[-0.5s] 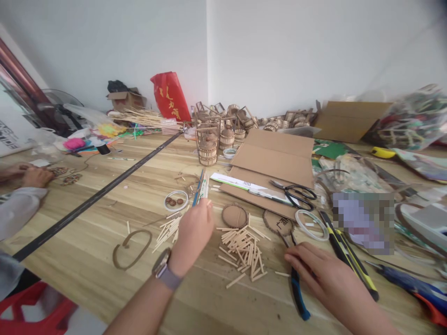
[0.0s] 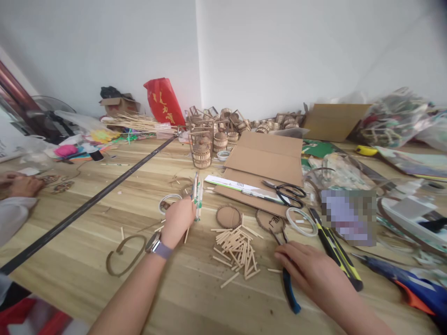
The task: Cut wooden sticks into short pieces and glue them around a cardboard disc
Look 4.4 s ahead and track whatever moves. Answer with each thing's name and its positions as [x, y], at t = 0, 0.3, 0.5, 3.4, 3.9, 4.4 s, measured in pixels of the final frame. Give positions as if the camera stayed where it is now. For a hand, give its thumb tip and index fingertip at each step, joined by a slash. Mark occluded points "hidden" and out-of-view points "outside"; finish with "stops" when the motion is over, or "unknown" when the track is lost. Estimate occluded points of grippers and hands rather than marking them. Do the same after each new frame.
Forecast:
green-printed chopstick wrapper: [196, 191] [214, 188] [303, 253] [285, 236] [284, 234] [284, 238]
long wooden chopstick: hidden [213, 186] [302, 251] [284, 233] [284, 231] [283, 236]
long wooden chopstick: hidden [215, 186] [305, 253] [287, 235] [286, 233] [286, 238]
left hand: [191, 202]/[190, 207] [211, 209]/[209, 213] [267, 267]/[263, 278] [267, 263]/[263, 285] [267, 262]/[263, 285] [267, 268]/[266, 289]
right hand: [278, 253]/[277, 258] [277, 248]/[274, 254] [303, 232]/[286, 240] unknown

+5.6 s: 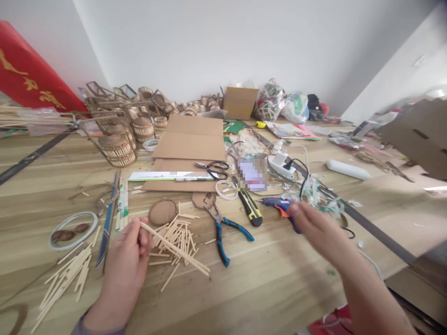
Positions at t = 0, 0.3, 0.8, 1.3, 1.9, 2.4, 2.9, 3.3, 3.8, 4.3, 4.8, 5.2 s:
blue-handled pliers: [223, 227] [223, 227] [223, 227] [223, 227] [223, 227] [223, 227] [223, 227] [214, 229] [209, 238] [221, 238] [213, 249] [209, 248]
green-printed chopstick wrapper: [297, 194] [315, 190] hidden hidden hidden hidden hidden hidden hidden hidden hidden hidden
long wooden chopstick: [175, 248] [181, 250] [188, 258] [201, 222] [179, 215] [179, 215] [177, 215] [197, 213] [202, 212] [179, 207] [197, 216] [197, 223]
long wooden chopstick: [175, 251] [182, 253] [189, 263] [195, 262] stops
small bunch of short wooden stick pieces: hidden hidden hidden hidden [182, 253] [185, 249] [184, 249] [182, 248] [179, 246] [176, 245] [184, 254] [184, 259]
left hand: [139, 215]/[146, 220] [150, 217]/[156, 222] [162, 218]/[169, 228] [163, 220]/[172, 228] [189, 231]/[195, 248] [191, 231]/[194, 247] [189, 229]/[192, 246] [201, 249]/[205, 274] [204, 250]/[213, 273] [184, 228]/[189, 243] [195, 243]/[200, 260] [196, 245]/[201, 266]

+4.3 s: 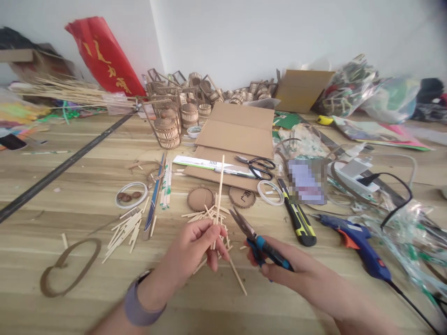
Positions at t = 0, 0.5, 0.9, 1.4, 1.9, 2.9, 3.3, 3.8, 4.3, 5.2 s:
blue-handled pliers: [260, 246] [249, 254] [245, 252] [245, 254] [243, 253] [244, 255] [244, 255] [243, 254] [242, 254] [250, 238]
long wooden chopstick: [219, 200] [236, 214] [237, 222] [238, 224] [236, 222] [238, 224] [237, 226] [238, 226] [238, 224] [230, 197]
small bunch of short wooden stick pieces: [214, 238] [220, 250] [219, 255] [219, 257] [217, 258] [218, 260] [217, 261] [217, 261] [217, 260] hidden
left hand: [225, 224]/[225, 240] [234, 243]/[234, 261] [236, 246]/[236, 269] [236, 249]/[236, 271] [236, 249]/[236, 266] [236, 252]/[237, 273] [236, 250]/[237, 273] [235, 250]/[234, 272] [234, 250]/[228, 267] [221, 228]/[218, 245]
right hand: [258, 264]/[252, 261] [257, 281]/[245, 275] [256, 282]/[241, 273] [260, 289]/[240, 270] [254, 284]/[231, 267] [258, 292]/[236, 276] [257, 293]/[237, 277] [251, 279]/[239, 279] [241, 268]/[231, 269] [246, 251]/[245, 252]

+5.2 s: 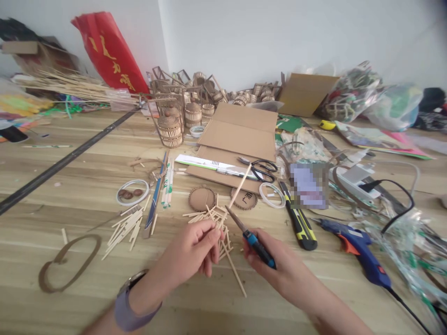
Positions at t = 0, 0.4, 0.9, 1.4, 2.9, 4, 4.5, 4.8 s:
blue-handled pliers: [252, 240] [269, 243] [245, 240] [241, 240] [248, 253] [239, 246] [240, 245] [258, 247]
long wooden chopstick: [234, 198] [246, 217] [256, 236] [256, 237] [253, 239] [230, 224] [235, 220] [224, 211]
small bunch of short wooden stick pieces: hidden hidden hidden hidden hidden [230, 255] [231, 257] [217, 236]
left hand: [224, 229]/[221, 246] [227, 239]/[222, 256] [227, 252]/[228, 261] [228, 252]/[233, 261] [239, 243]/[234, 257] [244, 237]/[243, 249] [242, 242]/[244, 247] [231, 228]/[227, 238]
right hand: [248, 254]/[247, 254] [258, 242]/[254, 234] [243, 245]/[239, 237] [240, 246]/[237, 240] [245, 258]/[235, 243] [232, 259]/[234, 230] [226, 265]/[234, 229] [250, 260]/[243, 252]

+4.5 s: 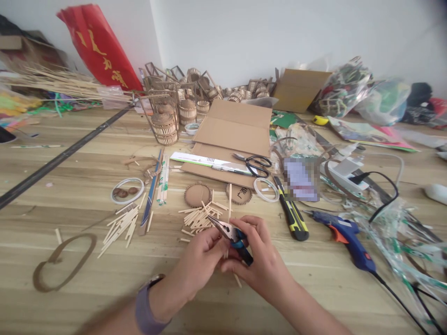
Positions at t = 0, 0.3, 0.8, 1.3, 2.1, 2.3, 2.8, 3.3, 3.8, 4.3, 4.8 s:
blue-handled pliers: [235, 238] [251, 239] [249, 246] [247, 247] [245, 248] [245, 249] [244, 248] [243, 248] [243, 247] [257, 229] [241, 233]
long wooden chopstick: [230, 214] [218, 206] [228, 218] [233, 225] [235, 229] [235, 229] [234, 227] [234, 227] [236, 226] [219, 201] [241, 234]
small bunch of short wooden stick pieces: [226, 249] [211, 230] [217, 241] [220, 248] [221, 250] [221, 250] [220, 247] [219, 247] [220, 247] [209, 218] hidden
left hand: [236, 234]/[238, 240] [225, 222]/[222, 232] [230, 232]/[228, 247] [236, 238]/[235, 253] [239, 241]/[233, 261] [238, 242]/[233, 259] [237, 236]/[232, 252] [235, 236]/[231, 253] [235, 236]/[230, 255] [216, 214]/[218, 228] [226, 243]/[223, 257]
right hand: [222, 258]/[229, 222] [243, 252]/[238, 244] [244, 255]/[243, 264] [241, 260]/[237, 264] [241, 266]/[240, 268] [238, 266]/[235, 266] [243, 266]/[238, 266] [242, 268]/[239, 266] [240, 266]/[237, 263] [249, 238]/[248, 239] [239, 238]/[234, 231]

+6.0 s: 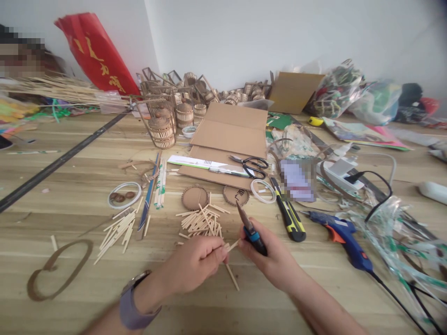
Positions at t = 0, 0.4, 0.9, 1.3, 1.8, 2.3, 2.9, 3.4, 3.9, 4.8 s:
blue-handled pliers: [251, 233] [259, 226] [244, 249] [233, 251] [242, 243] [232, 240] [253, 230] [246, 248] [241, 251] [240, 251]
long wooden chopstick: [236, 244] [243, 241] [227, 252] [225, 245] [222, 237] [226, 227] [220, 223] [223, 224] [228, 235] [229, 234]
small bunch of short wooden stick pieces: [225, 249] [228, 254] [214, 231] [215, 238] [216, 247] [222, 251] [213, 238] [214, 239] [218, 249] [218, 249]
left hand: [231, 247]/[220, 268] [231, 251]/[221, 270] [226, 231]/[222, 246] [230, 250]/[229, 257] [232, 236]/[228, 249] [235, 234]/[234, 244] [227, 228]/[224, 243] [227, 235]/[223, 250] [234, 242]/[231, 260] [234, 242]/[226, 264]
right hand: [239, 239]/[243, 243] [243, 231]/[249, 235] [235, 253]/[228, 251] [235, 258]/[228, 246] [232, 246]/[229, 223] [224, 255]/[226, 222] [237, 241]/[236, 234] [241, 262]/[239, 266] [239, 268]/[235, 272] [236, 268]/[230, 269]

